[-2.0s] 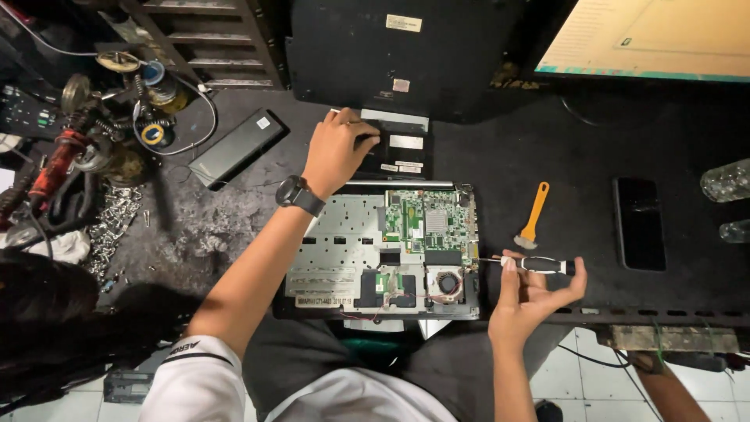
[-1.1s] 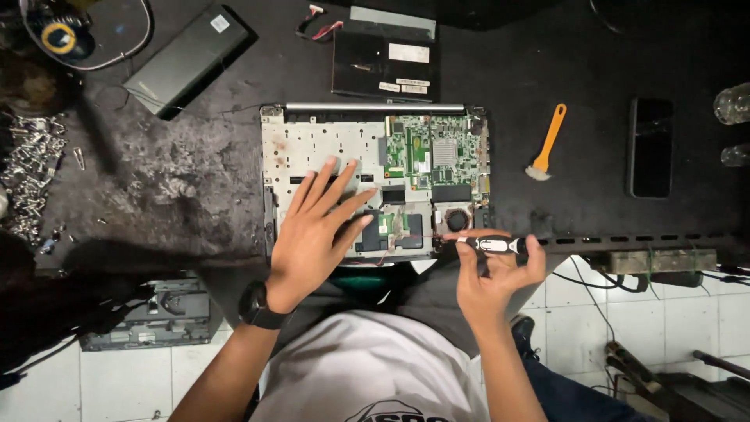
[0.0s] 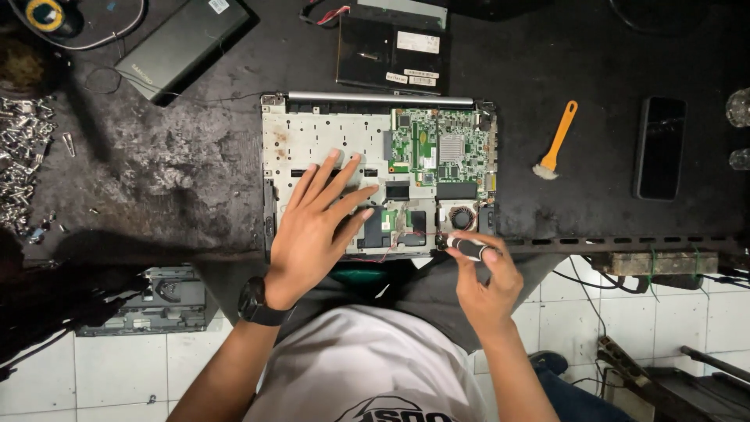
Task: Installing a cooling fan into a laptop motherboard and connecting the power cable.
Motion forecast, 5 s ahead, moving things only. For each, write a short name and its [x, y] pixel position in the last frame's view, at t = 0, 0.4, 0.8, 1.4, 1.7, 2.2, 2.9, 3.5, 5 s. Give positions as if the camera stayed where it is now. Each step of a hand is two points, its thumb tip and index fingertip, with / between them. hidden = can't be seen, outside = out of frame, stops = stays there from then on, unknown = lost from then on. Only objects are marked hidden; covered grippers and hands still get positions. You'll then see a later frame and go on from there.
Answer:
black and white screwdriver: [466, 247] [469, 245] [474, 242] [475, 242] [479, 242] [476, 245] [519, 225] [489, 240] [452, 203]
left hand: [371, 212]/[378, 190] [371, 212]/[378, 191] [371, 212]/[377, 190] [372, 213]/[379, 192] [372, 213]/[379, 192] [372, 213]/[379, 192] [374, 215]/[378, 196] [371, 212]/[373, 200] [374, 232]/[371, 213]
right hand: [454, 248]/[485, 244] [450, 246]/[491, 239] [456, 246]/[500, 237] [455, 244]/[510, 235] [458, 246]/[510, 235] [458, 246]/[510, 241] [483, 228]/[572, 218] [474, 243]/[537, 233] [435, 218]/[503, 190]

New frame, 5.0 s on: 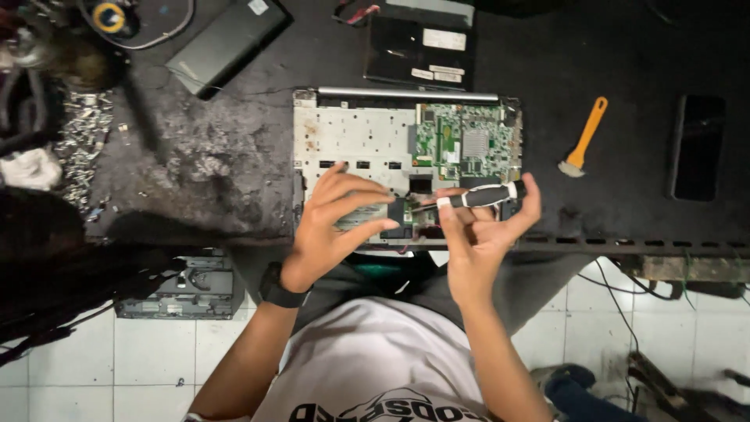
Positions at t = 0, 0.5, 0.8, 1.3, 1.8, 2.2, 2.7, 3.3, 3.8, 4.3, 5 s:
black and white screwdriver: [473, 198] [466, 186] [453, 187] [510, 184] [468, 185] [521, 182] [573, 195] [581, 192] [574, 194] [581, 196] [572, 195]
small silver and black cooling fan: [480, 214] [480, 214] [480, 214] [480, 214] [480, 214] [480, 214] [480, 214] [480, 214] [482, 217] [471, 197] [400, 182]
left hand: [395, 223]/[394, 204] [391, 219]/[390, 197] [390, 213]/[390, 204] [391, 218]/[390, 199] [391, 217]/[389, 196] [378, 204]/[382, 198] [402, 135]/[400, 125] [410, 43]/[407, 21] [488, 220]/[491, 198] [478, 190]/[488, 171] [403, 188]/[402, 153]
right hand: [456, 212]/[525, 186] [441, 202]/[510, 173] [433, 205]/[499, 171] [474, 199]/[559, 173] [439, 203]/[511, 173] [484, 190]/[576, 176] [543, 192]/[619, 192] [548, 190]/[623, 187] [542, 193]/[623, 198] stops

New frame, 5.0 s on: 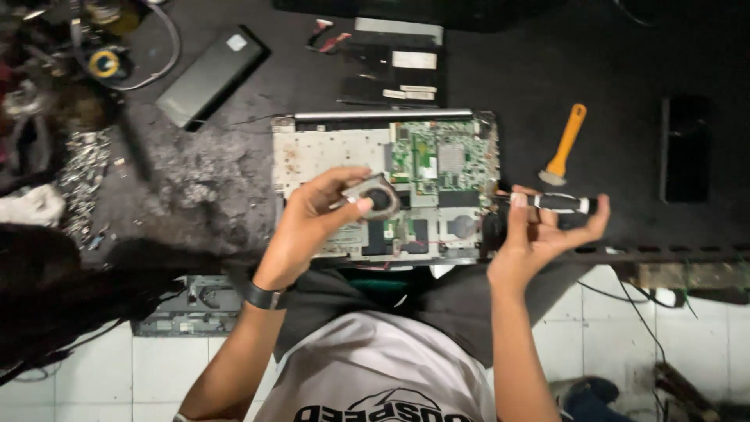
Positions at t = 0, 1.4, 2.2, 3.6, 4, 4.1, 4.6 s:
black and white screwdriver: [548, 203] [514, 181] [498, 188] stops
small silver and black cooling fan: [375, 198] [392, 273] [404, 286] [417, 288] [418, 290] [419, 291] [399, 280]
left hand: [370, 205]/[369, 171] [326, 237]/[427, 234] [347, 250]/[449, 283] [383, 247]/[453, 298] [385, 248]/[458, 295] [380, 253]/[444, 271] [413, 289]/[409, 264]
right hand: [525, 203]/[599, 207] [508, 196]/[531, 168] [409, 270]/[403, 249] [427, 251]/[422, 254] [430, 243]/[425, 251] [432, 238]/[428, 249] [431, 250]/[427, 259]

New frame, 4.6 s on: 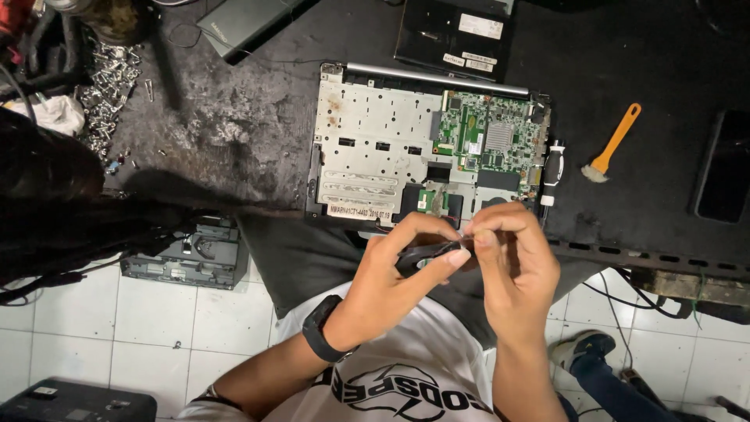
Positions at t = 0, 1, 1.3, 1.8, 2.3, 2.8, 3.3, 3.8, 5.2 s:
small silver and black cooling fan: [431, 252] [430, 276] [430, 279] [430, 279] [429, 279] [441, 273] [432, 272] [441, 282] [372, 208]
left hand: [462, 260]/[460, 235] [469, 279]/[466, 272] [471, 280]/[465, 274] [469, 281]/[464, 275] [468, 282]/[462, 275] [446, 268]/[457, 247] [433, 253]/[438, 253] [428, 252]/[452, 264] [355, 177]/[377, 181]
right hand: [484, 224]/[476, 232] [496, 254]/[494, 261] [498, 256]/[496, 264] [499, 257]/[499, 264] [496, 254]/[500, 264] [505, 229]/[499, 232] [511, 229]/[500, 227] [510, 229]/[501, 228] [554, 219]/[545, 214]

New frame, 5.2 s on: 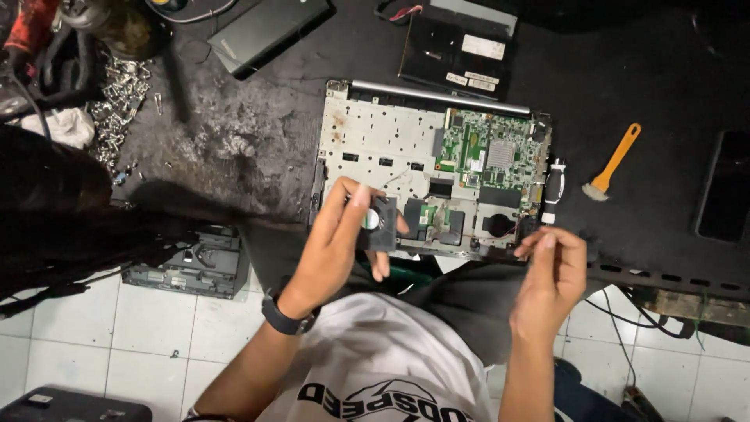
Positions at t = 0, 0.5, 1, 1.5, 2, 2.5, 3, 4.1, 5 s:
black and white screwdriver: [554, 191] [554, 191] [554, 191] [554, 191] [554, 191] [554, 191] [554, 190] [606, 217] [570, 222]
small silver and black cooling fan: [375, 223] [365, 134] [353, 35] [366, 47] stops
left hand: [359, 192]/[380, 197] [371, 145]/[380, 118] [372, 56]/[374, 10] [394, 81]/[395, 35] [521, 249]/[529, 212] [526, 253]/[530, 214] [524, 240]/[511, 224] [519, 246]/[528, 226] [519, 244]/[530, 224]
right hand: [555, 237]/[546, 231] [582, 231]/[581, 228] [561, 206]/[569, 199] [566, 210]/[559, 214] [549, 212]/[534, 217] [544, 208]/[535, 214] [567, 203]/[569, 205] [585, 217]/[673, 209] [549, 227]/[619, 231]

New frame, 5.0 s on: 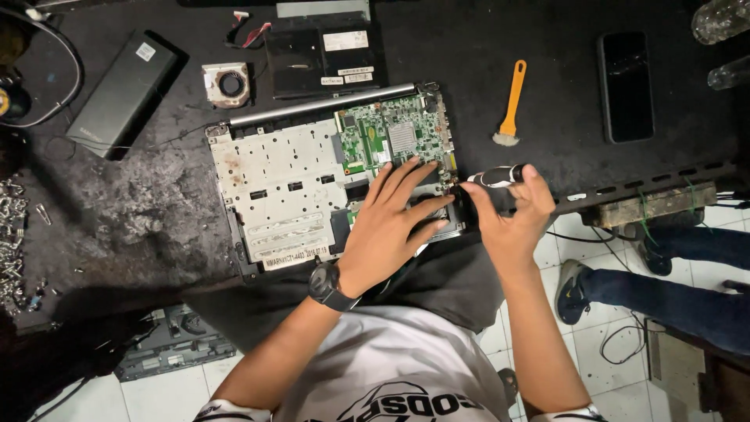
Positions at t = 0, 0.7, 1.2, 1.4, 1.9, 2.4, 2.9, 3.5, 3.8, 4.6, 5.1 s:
black and white screwdriver: [493, 177] [484, 181] [489, 173] [489, 173] [493, 171] [494, 173] [522, 172] [499, 147] [494, 145] [498, 149] [497, 188]
left hand: [446, 220]/[449, 196] [447, 221]/[448, 199] [446, 223]/[451, 199] [445, 222]/[450, 198] [447, 221]/[451, 197] [448, 221]/[450, 198] [445, 215]/[448, 192] [424, 203]/[422, 197] [407, 190]/[406, 178] [310, 131]/[309, 118] [327, 230]/[332, 199]
right hand: [476, 189]/[533, 172] [462, 190]/[511, 167] [466, 188]/[524, 161] [466, 187]/[524, 158] [476, 184]/[534, 154] [473, 185]/[532, 157] [489, 180]/[578, 156] [473, 161]/[546, 135] [469, 157]/[541, 132] [473, 160]/[539, 137] [478, 189]/[539, 177]

